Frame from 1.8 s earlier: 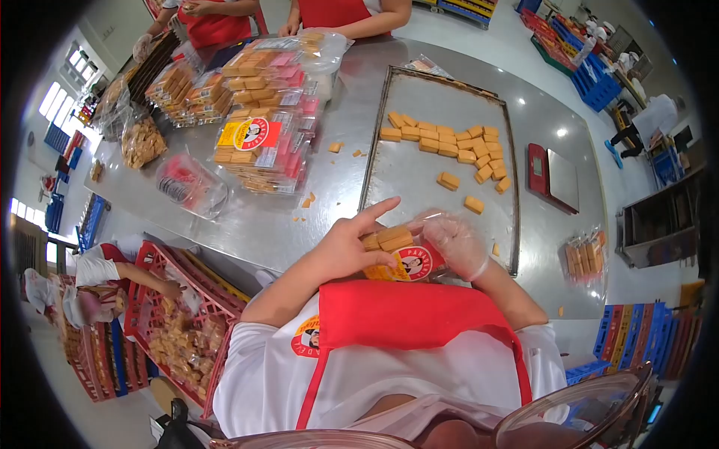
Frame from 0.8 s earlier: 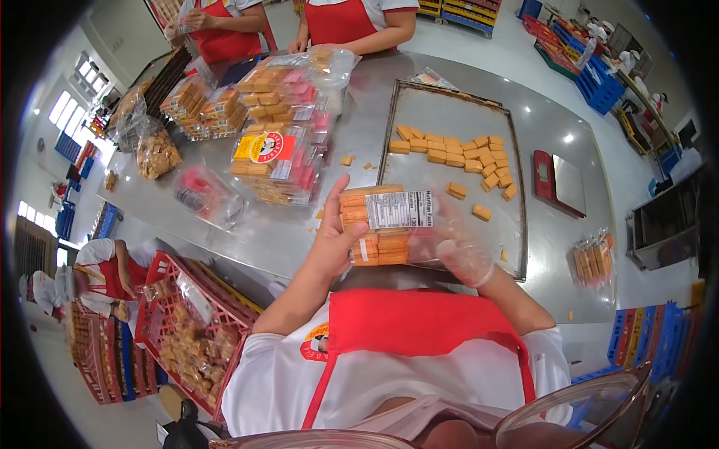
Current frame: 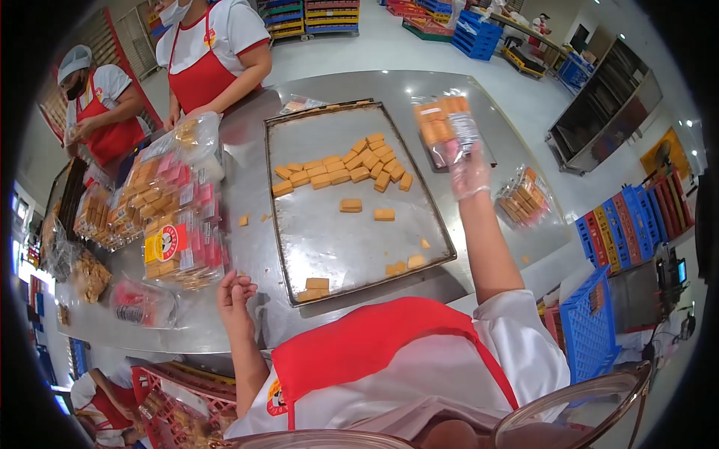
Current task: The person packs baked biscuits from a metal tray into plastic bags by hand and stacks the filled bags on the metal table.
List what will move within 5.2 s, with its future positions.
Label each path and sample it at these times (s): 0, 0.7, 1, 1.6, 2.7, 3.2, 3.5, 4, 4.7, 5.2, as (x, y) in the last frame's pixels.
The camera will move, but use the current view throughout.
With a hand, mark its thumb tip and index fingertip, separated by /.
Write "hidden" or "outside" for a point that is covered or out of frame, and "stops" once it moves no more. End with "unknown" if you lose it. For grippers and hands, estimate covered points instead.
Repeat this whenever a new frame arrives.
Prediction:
filled clear bag of biscuits: (446, 129) (470, 153) (470, 153) (429, 123) (166, 233) stops
handful of golden biscuits: hidden hidden hidden hidden hidden hidden hidden (379, 206) (366, 192) (349, 195)
left hand: (236, 286)/(234, 272) (259, 285)/(257, 278) (260, 285)/(258, 278) (259, 284)/(258, 277) (184, 285)/(149, 287) (261, 291)/(262, 283) (258, 289)/(260, 286) (251, 282)/(256, 282) (245, 283)/(250, 282) (244, 283)/(250, 282)
right hand: (478, 141)/(464, 135) (481, 178)/(469, 180) (481, 175)/(465, 178) (428, 125)/(426, 123) (304, 218)/(308, 210) (389, 182)/(386, 178) (375, 200)/(376, 195) (381, 211)/(380, 198) (367, 201)/(366, 184) (350, 205)/(351, 181)

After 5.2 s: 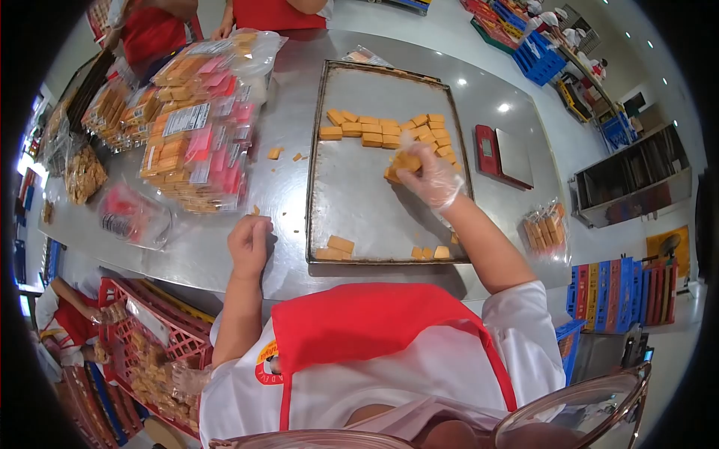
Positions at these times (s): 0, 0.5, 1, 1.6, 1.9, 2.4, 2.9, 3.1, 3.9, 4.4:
clear printed plastic bag: (134, 214) (134, 214) (128, 213) (98, 293) (241, 242) (245, 236) (244, 233) (244, 233) outside (287, 426)
handful of golden biscuits: (404, 165) (403, 168) (458, 177) (437, 191) (418, 216) (421, 211) (431, 203) stops
left hand: (261, 222)/(267, 223) (251, 228)/(257, 230) (111, 226)/(106, 234) (75, 276)/(84, 277) (243, 239)/(245, 232) (268, 260)/(270, 244) (269, 246)/(264, 237) (267, 240)/(262, 235) unknown
right hand: (401, 175)/(411, 152) (402, 178)/(410, 149) (451, 190)/(465, 160) (438, 203)/(446, 171) (423, 223)/(416, 206) (424, 219)/(420, 199) (431, 218)/(434, 189) (434, 221)/(438, 186) (432, 222)/(441, 182) (432, 220)/(441, 181)

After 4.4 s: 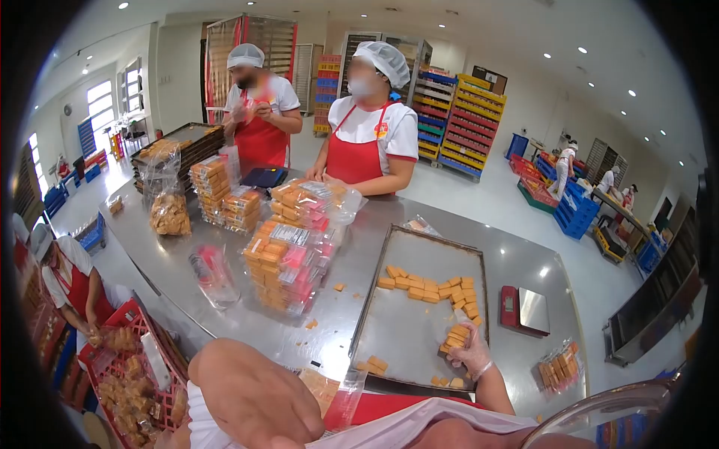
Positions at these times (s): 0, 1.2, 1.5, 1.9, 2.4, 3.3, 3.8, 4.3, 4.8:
clear printed plastic bag: (329, 394) (381, 348) (381, 350) (392, 329) (392, 273) (389, 289) (395, 296) (409, 313) (409, 316)
handful of golden biscuits: (455, 340) (405, 348) (400, 332) (391, 303) (379, 265) (377, 275) (376, 284) (386, 307) (382, 308)
left hand: outside (377, 337)/(375, 335) (389, 338)/(389, 336) (402, 326)/(406, 324) (352, 281)/(349, 264) (379, 304)/(392, 284) (389, 301)/(399, 286) (385, 318)/(393, 312) (389, 318)/(390, 310)
right hand: (450, 353)/(462, 325) (402, 362)/(406, 338) (398, 367)/(387, 351) (398, 345)/(378, 338) (394, 287)/(383, 277) (383, 322)/(392, 286) (380, 311)/(390, 278) (394, 328)/(391, 295) (394, 314)/(385, 299)

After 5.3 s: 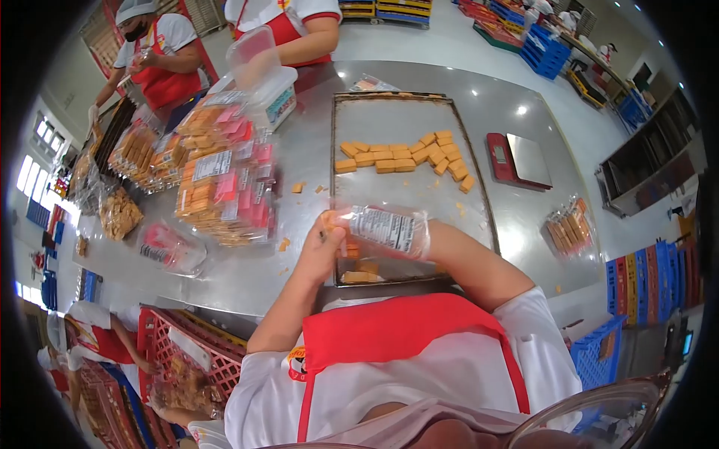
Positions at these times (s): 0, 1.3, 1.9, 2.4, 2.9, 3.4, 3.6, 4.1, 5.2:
clear printed plastic bag: (381, 232) (286, 220) (290, 220) (292, 219) (290, 216) (296, 207) (301, 199) stops
handful of golden biscuits: (343, 235) (278, 233) (281, 232) (283, 232) (282, 230) (281, 224) (287, 222) stops
handful of golden biscuits: hidden hidden hidden hidden (413, 164) (405, 175) (406, 177) (399, 198) (416, 168)
left hand: (342, 229)/(344, 217) (257, 221)/(272, 202) (261, 224)/(273, 203) (262, 224)/(275, 203) (261, 220)/(274, 203) (264, 221)/(276, 211) (275, 209)/(283, 202) stops
right hand: (353, 245)/(337, 231) (413, 168)/(415, 163) (416, 185)/(419, 181) (431, 154)/(429, 150) (417, 165)/(415, 158) (415, 172)/(414, 164) (411, 182)/(406, 170) (406, 198)/(404, 181) (409, 180)/(424, 154)

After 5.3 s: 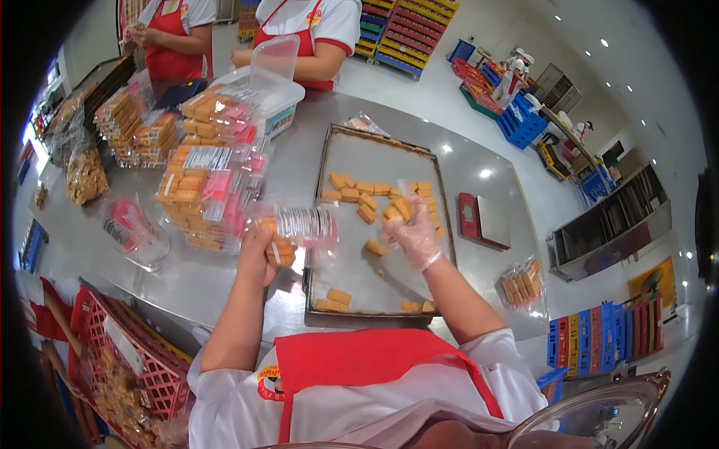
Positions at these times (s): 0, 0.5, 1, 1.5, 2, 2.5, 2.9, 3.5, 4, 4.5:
clear printed plastic bag: (295, 230) (285, 215) (305, 256) (312, 241) (318, 250) (334, 265) (335, 278) (335, 284) (329, 277) (316, 266)
handful of golden biscuits: (275, 244) (268, 236) (280, 257) (284, 249) (289, 255) (300, 263) (303, 270) (305, 274) (300, 268) (296, 268)
handful of golden biscuits: (398, 210) (347, 251) (368, 260) (361, 242) (340, 269) (345, 273) (345, 271) (349, 287) (332, 274) (331, 263)
left hand: (266, 232)/(277, 224) (262, 227)/(264, 218) (269, 234)/(290, 223) (277, 236)/(282, 227) (286, 243)/(294, 236) (301, 263)/(306, 246) (312, 278)/(313, 259) (318, 291)/(319, 267) (316, 289)/(316, 265) (311, 277)/(306, 255)
right hand: (388, 224)/(404, 201) (349, 271)/(347, 230) (372, 279)/(370, 234) (356, 263)/(365, 230) (350, 277)/(336, 261) (371, 262)/(356, 242) (362, 264)/(337, 259) (362, 291)/(338, 281) (349, 270)/(330, 267) (343, 259)/(324, 251)

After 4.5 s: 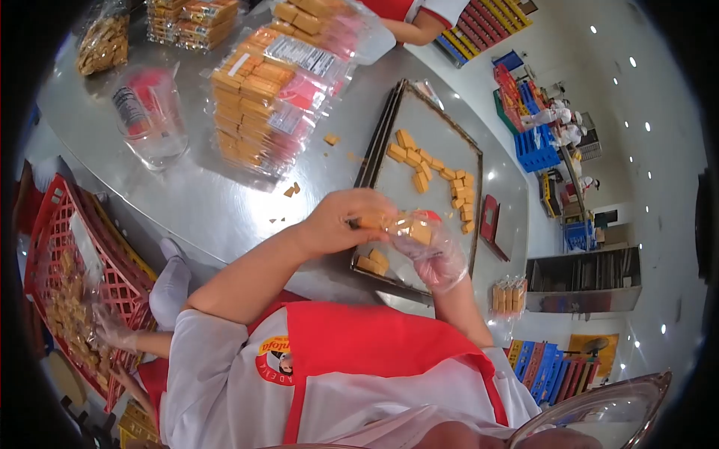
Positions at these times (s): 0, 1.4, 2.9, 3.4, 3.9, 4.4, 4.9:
clear printed plastic bag: (397, 228) (392, 204) (385, 199) (373, 197) (388, 201) (372, 185) (398, 215)
handful of golden biscuits: (370, 222) (355, 198) hidden hidden hidden hidden hidden
handful of golden biscuits: (416, 230) (391, 186) (365, 180) (360, 177) (360, 184) (362, 173) (375, 201)
left hand: (382, 237)/(390, 213) (379, 212)/(372, 186) (367, 205)/(368, 179) (362, 202)/(361, 177) (364, 205)/(362, 180) (366, 200)/(366, 180) (376, 219)/(376, 200)
right hand: (439, 233)/(405, 213) (407, 236)/(396, 220) (431, 233)/(437, 227) (454, 228)/(458, 223) (435, 234)/(445, 211) (437, 230)/(445, 220) (429, 240)/(424, 215)

